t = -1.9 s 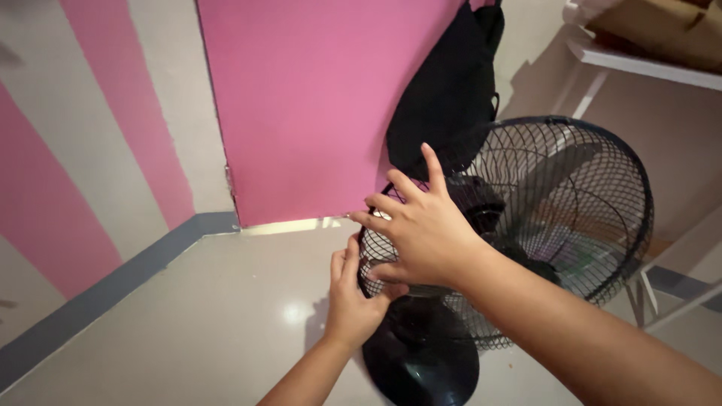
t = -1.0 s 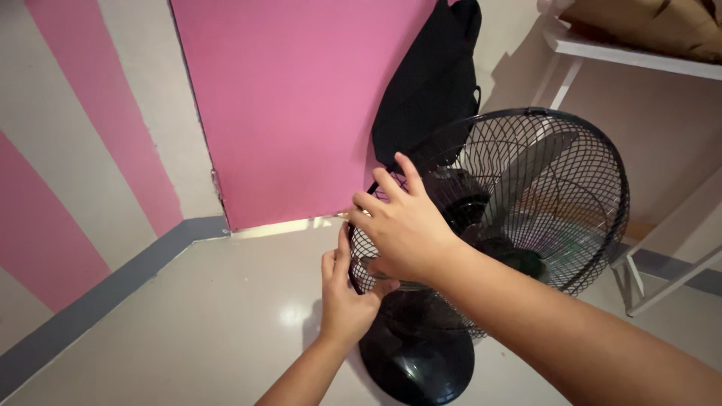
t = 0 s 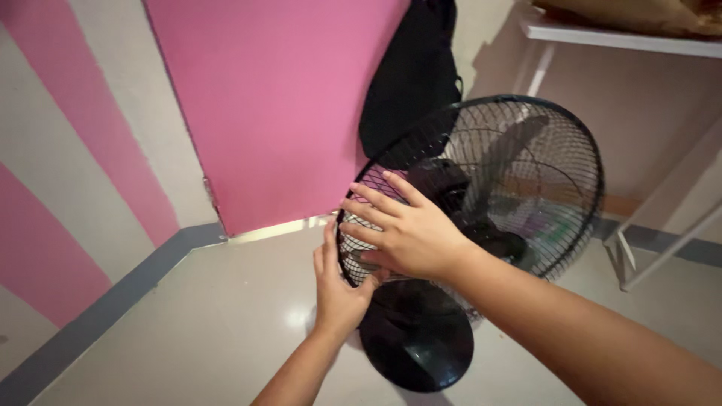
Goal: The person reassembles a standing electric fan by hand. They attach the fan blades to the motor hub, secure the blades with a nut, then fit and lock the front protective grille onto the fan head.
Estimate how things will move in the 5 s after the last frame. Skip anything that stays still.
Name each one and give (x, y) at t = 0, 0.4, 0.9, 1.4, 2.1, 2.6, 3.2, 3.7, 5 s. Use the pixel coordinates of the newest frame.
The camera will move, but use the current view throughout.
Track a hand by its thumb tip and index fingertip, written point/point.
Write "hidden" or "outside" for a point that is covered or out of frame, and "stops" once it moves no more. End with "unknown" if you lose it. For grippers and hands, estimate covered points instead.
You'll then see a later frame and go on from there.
black electric fan with wire grille: (469, 214) (455, 226) (441, 235) (452, 230) (464, 235) (465, 238) (464, 240) (467, 239) (450, 233)
left hand: (386, 273)/(328, 221) (378, 279)/(314, 241) (372, 316)/(369, 316) (385, 318)/(390, 314) (398, 324)/(386, 324) (404, 324)/(390, 319) (375, 324)/(374, 320) stops
right hand: (363, 259)/(344, 225) (434, 243)/(403, 212) (435, 302)/(423, 309) (411, 322)/(392, 324) (440, 313)/(390, 309) (439, 321)/(400, 323) (428, 329)/(408, 328) (438, 324)/(409, 324) (454, 312)/(396, 314)

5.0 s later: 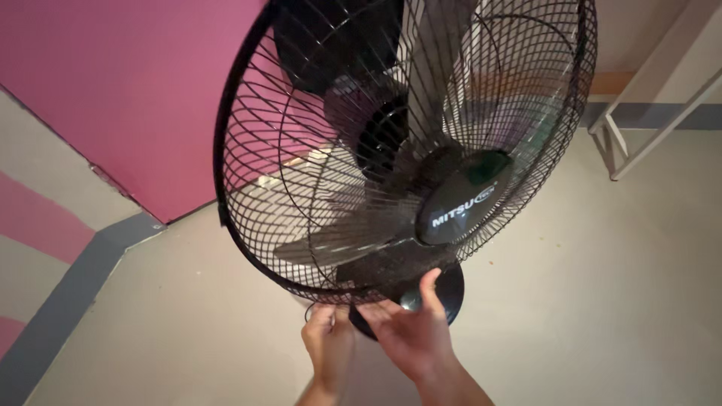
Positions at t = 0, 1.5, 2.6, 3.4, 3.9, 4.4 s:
black electric fan with wire grille: (420, 169) (432, 179) (425, 174) (411, 175) (405, 175) (411, 182)
left hand: (341, 301)/(344, 294) (388, 296)/(284, 291) (371, 301)/(287, 293) (373, 302)/(284, 293) (363, 305)/(278, 296) (356, 313)/(285, 306)
right hand: (439, 272)/(369, 286) (376, 299)/(353, 286) (443, 281)/(366, 302) (433, 285)/(378, 295) (352, 295)/(322, 300) (294, 323)/(335, 293)

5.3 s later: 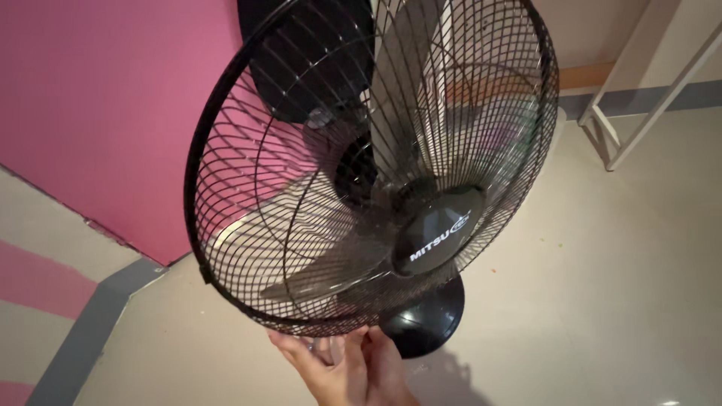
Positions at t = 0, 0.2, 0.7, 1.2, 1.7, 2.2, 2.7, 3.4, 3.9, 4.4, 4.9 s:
black electric fan with wire grille: (393, 201) (383, 204) (384, 199) (386, 205) (378, 201) (373, 207) (391, 210) (385, 199) (386, 216) (385, 204) (385, 204)
left hand: (354, 329)/(270, 329) (349, 336)/(263, 338) (438, 325)/(407, 295) (475, 257)/(494, 250) (456, 270)/(459, 268) (456, 277)/(467, 284) (469, 277)/(485, 284) (466, 270)/(470, 270) (465, 278)/(468, 284) (464, 315)/(475, 316) (342, 314)/(367, 307)
right hand: (367, 324)/(343, 320) (389, 322)/(372, 314) (488, 256)/(462, 246) (493, 234)/(478, 222) (485, 248)/(477, 235) (503, 238)/(481, 242) (502, 240)/(485, 244) (502, 233)/(485, 239) (511, 245)/(485, 243) (507, 261)/(490, 255) (561, 275)/(543, 244)

